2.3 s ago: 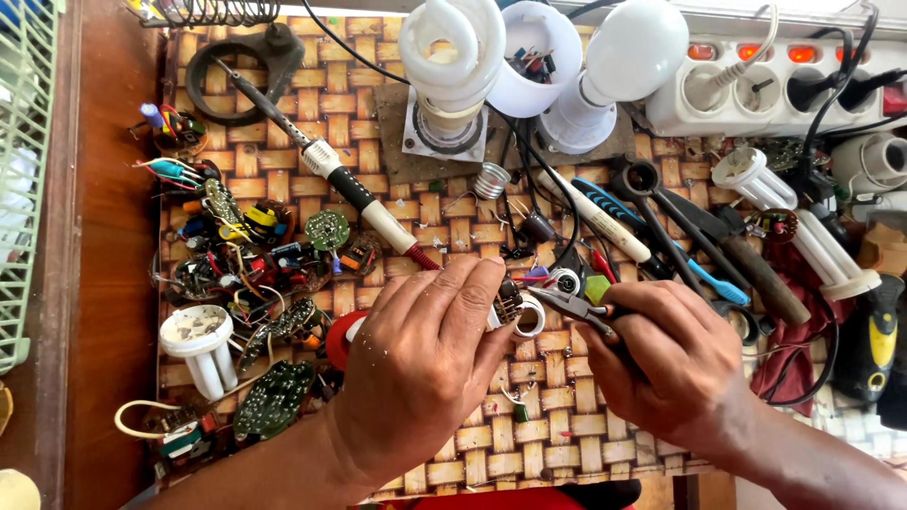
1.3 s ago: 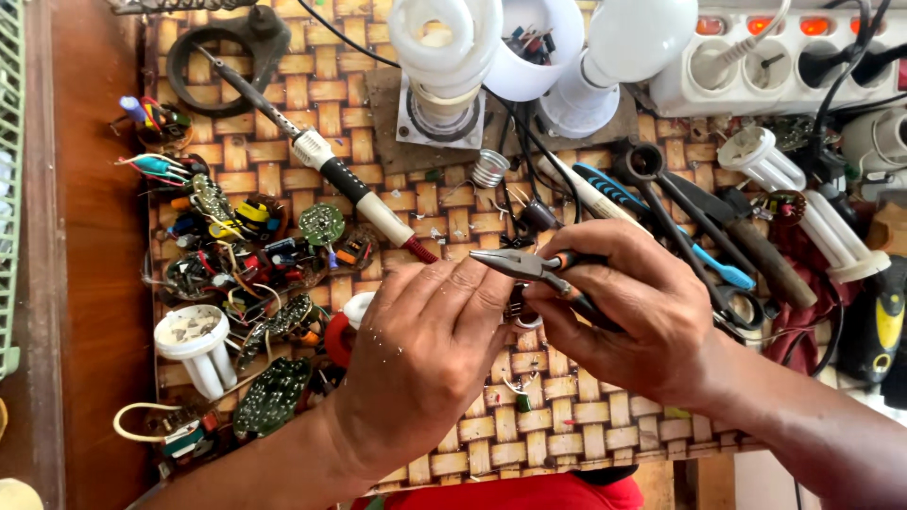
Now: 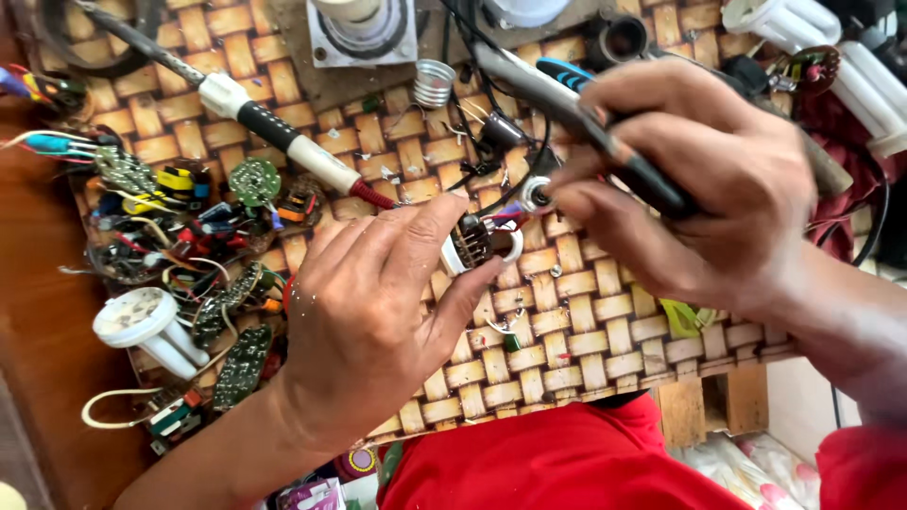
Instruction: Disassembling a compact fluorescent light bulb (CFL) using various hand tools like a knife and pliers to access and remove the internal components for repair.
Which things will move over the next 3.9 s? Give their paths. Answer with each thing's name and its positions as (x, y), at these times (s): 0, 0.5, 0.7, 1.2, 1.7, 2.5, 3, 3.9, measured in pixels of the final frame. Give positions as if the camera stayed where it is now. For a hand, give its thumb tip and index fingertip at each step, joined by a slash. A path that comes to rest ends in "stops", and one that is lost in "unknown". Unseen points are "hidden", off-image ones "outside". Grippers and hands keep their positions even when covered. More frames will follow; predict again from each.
needle-nose pliers: (570, 113) (540, 213) (526, 218) (521, 220) (525, 223) (522, 223) (536, 231) (537, 229)
CFL bulb with exposed circuit board: (462, 246) (435, 219) (438, 225) (439, 223) (439, 226) (441, 226) (450, 243) (444, 240)
left hand: (499, 260)/(459, 200) (472, 223)/(425, 161) (472, 223)/(427, 169) (469, 228)/(431, 168) (478, 236)/(429, 174) (471, 229)/(435, 174) (490, 256)/(446, 189) (486, 253)/(435, 197)
right hand: (567, 193)/(576, 170) (557, 233)/(585, 209) (550, 235)/(573, 216) (544, 246)/(562, 217) (547, 247)/(574, 224) (545, 246)/(567, 228) (552, 250)/(584, 226) (566, 241)/(589, 207)

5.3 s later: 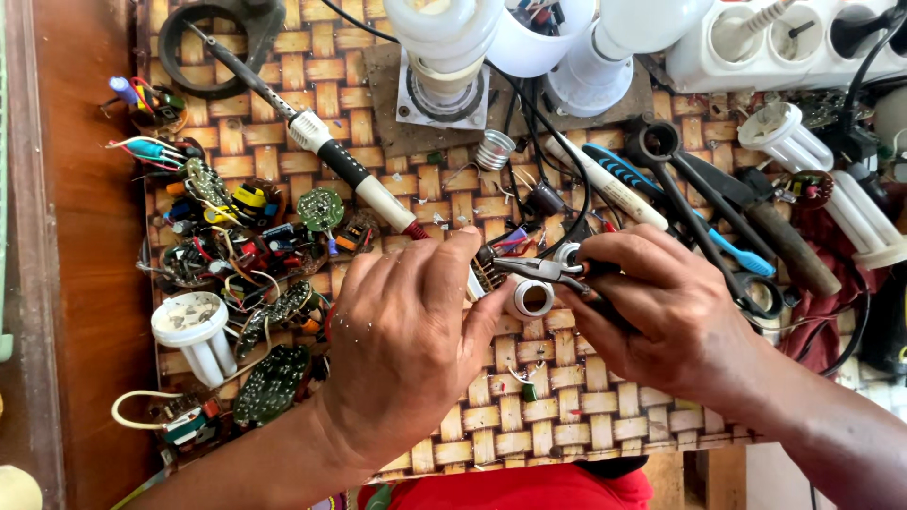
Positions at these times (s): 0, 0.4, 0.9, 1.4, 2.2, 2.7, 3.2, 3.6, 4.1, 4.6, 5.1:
needle-nose pliers: (553, 271) (590, 259) (559, 272) (559, 273) (558, 273) (563, 269) (558, 276) (557, 282) (570, 271) (560, 274) (583, 270)
CFL bulb with exposed circuit board: (480, 272) (464, 259) (484, 277) (484, 277) (484, 276) (483, 275) (483, 278) (481, 279) (477, 267) (484, 275) (501, 275)
left hand: (513, 282)/(473, 232) (502, 270)/(461, 227) (518, 285)/(481, 238) (519, 285)/(483, 238) (520, 293)/(488, 240) (520, 294)/(486, 237) (521, 295)/(489, 242) (516, 296)/(480, 248) (516, 277)/(477, 231) (529, 288)/(490, 238) (552, 300)/(513, 236)
right hand: (564, 294)/(599, 302) (603, 278)/(627, 287) (571, 296)/(584, 274) (572, 296)/(597, 289) (572, 298)/(585, 285) (578, 294)/(579, 274) (576, 302)/(591, 291) (567, 304)/(592, 289) (584, 296)/(593, 274) (575, 300)/(585, 278) (601, 299)/(605, 272)

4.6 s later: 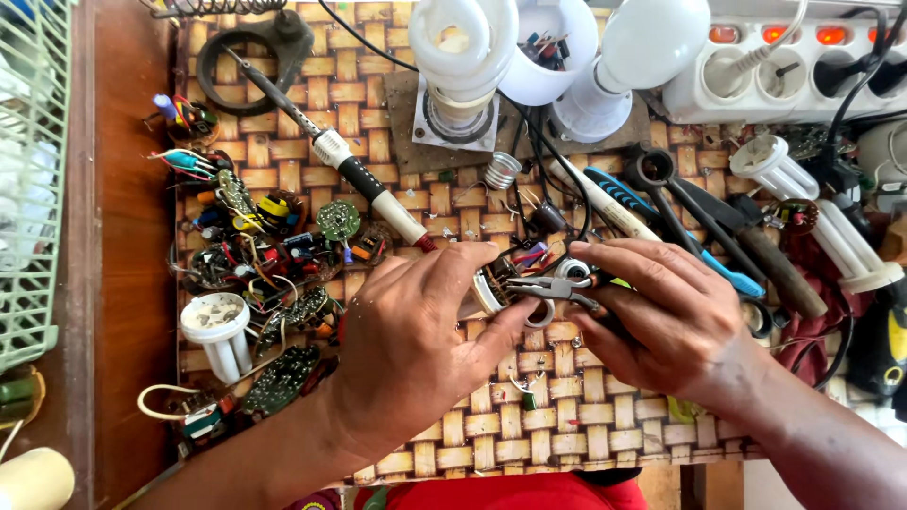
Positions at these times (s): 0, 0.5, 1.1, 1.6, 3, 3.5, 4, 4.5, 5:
needle-nose pliers: (561, 289) (582, 285) (599, 281) (608, 269) (590, 276) (584, 278) (587, 276) (581, 277) (580, 270)
CFL bulb with exposed circuit board: (490, 288) (506, 287) (526, 301) (525, 242) (517, 275) (514, 278) (512, 277) stops
left hand: (532, 300)/(498, 253) (553, 312)/(519, 252) (583, 308)/(532, 265) (556, 254)/(530, 208) (569, 282)/(518, 242) (553, 283)/(509, 242) (554, 286)/(509, 243) (545, 281)/(508, 243) (546, 276)/(504, 239)
right hand: (575, 313)/(584, 293) (598, 312)/(603, 288) (613, 309)/(625, 293) (620, 294)/(633, 281) (602, 295)/(620, 295) (596, 302)/(614, 308) (599, 293)/(617, 296) (594, 298)/(611, 294) (591, 292)/(623, 295)

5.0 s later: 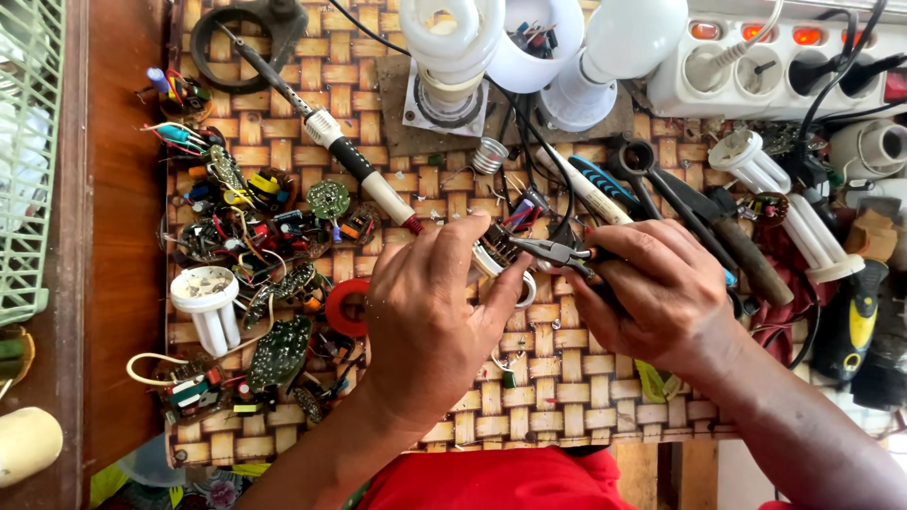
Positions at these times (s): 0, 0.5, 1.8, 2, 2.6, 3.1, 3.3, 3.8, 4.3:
needle-nose pliers: (561, 254) (561, 260) (587, 262) (578, 271) (574, 284) (564, 308) (559, 316) (565, 332) (565, 340)
CFL bulb with exposed circuit board: (492, 252) (493, 254) (502, 262) (502, 267) (498, 282) (479, 310) (478, 320) (492, 335) (491, 342)
left hand: (528, 258)/(489, 219) (524, 264)/(490, 224) (543, 278)/(506, 232) (541, 284)/(509, 236) (544, 297)/(506, 244) (515, 333)/(487, 271) (517, 345)/(492, 280) (526, 348)/(499, 290) (522, 359)/(501, 300)
right hand: (571, 274)/(602, 278) (572, 280)/(597, 278) (602, 280)/(611, 272) (591, 291)/(601, 274) (587, 292)/(601, 284) (580, 319)/(593, 306) (576, 329)/(589, 313) (580, 348)/(597, 325) (582, 354)/(600, 331)

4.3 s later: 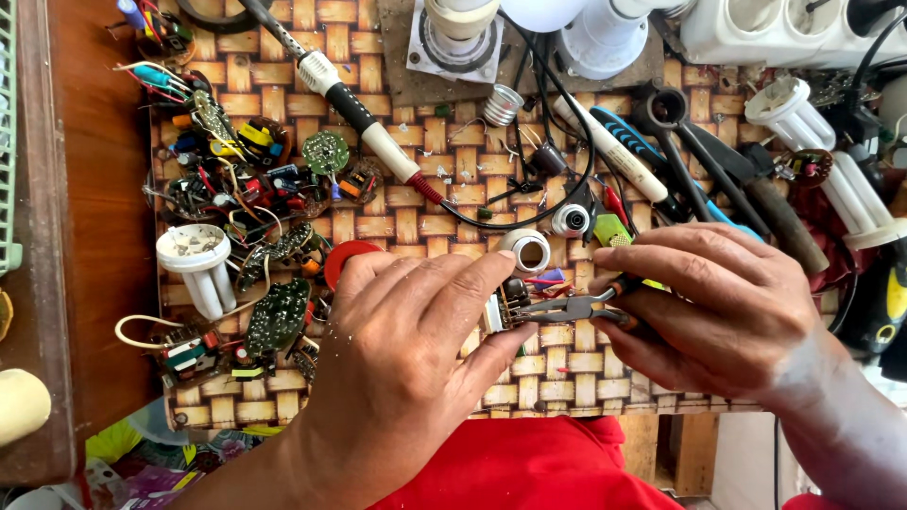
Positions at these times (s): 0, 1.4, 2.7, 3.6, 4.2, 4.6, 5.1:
needle-nose pliers: (580, 307) (579, 320) (569, 315) (574, 323) (566, 334) (561, 315) (541, 315)
CFL bulb with exposed circuit board: (500, 309) (501, 320) (494, 313) (492, 321) (486, 340) (479, 307) (457, 304)
left hand: (533, 327)/(512, 263) (525, 345)/(510, 276) (511, 332)/(500, 267) (520, 351)/(505, 284) (512, 380)/(504, 315) (502, 326)/(474, 276) (490, 306)/(453, 263)
right hand: (598, 322)/(618, 299) (597, 335)/(617, 308) (580, 334)/(606, 308) (593, 335)/(627, 320) (605, 340)/(606, 294) (605, 319)/(609, 277) (566, 326)/(591, 294)

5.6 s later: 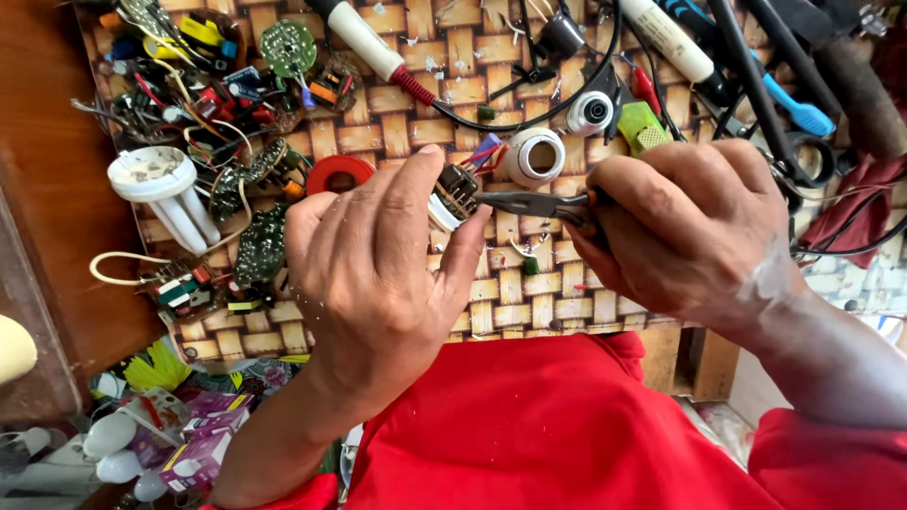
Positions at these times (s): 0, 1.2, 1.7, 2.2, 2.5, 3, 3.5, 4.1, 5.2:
needle-nose pliers: (546, 207) (552, 211) (553, 201) (554, 203) (553, 192) (565, 218) (565, 212) (546, 224) (550, 242)
CFL bulb with exposed circuit board: (448, 201) (458, 208) (452, 200) (448, 194) (464, 199) (471, 206) (457, 216) (463, 221) (463, 240)
left hand: (488, 197)/(434, 156) (496, 209)/(453, 162) (492, 201)/(437, 158) (486, 201)/(431, 155) (504, 198)/(450, 159) (505, 215)/(464, 159) (497, 222)/(452, 170) (493, 236)/(457, 170) (499, 266)/(472, 196)
right hand: (569, 220)/(603, 209) (580, 226)/(601, 204) (572, 217)/(602, 200) (574, 217)/(599, 201) (576, 211)/(601, 197) (581, 225)/(599, 211) (577, 225)/(595, 213) (559, 248)/(581, 219) (596, 245)/(596, 197)

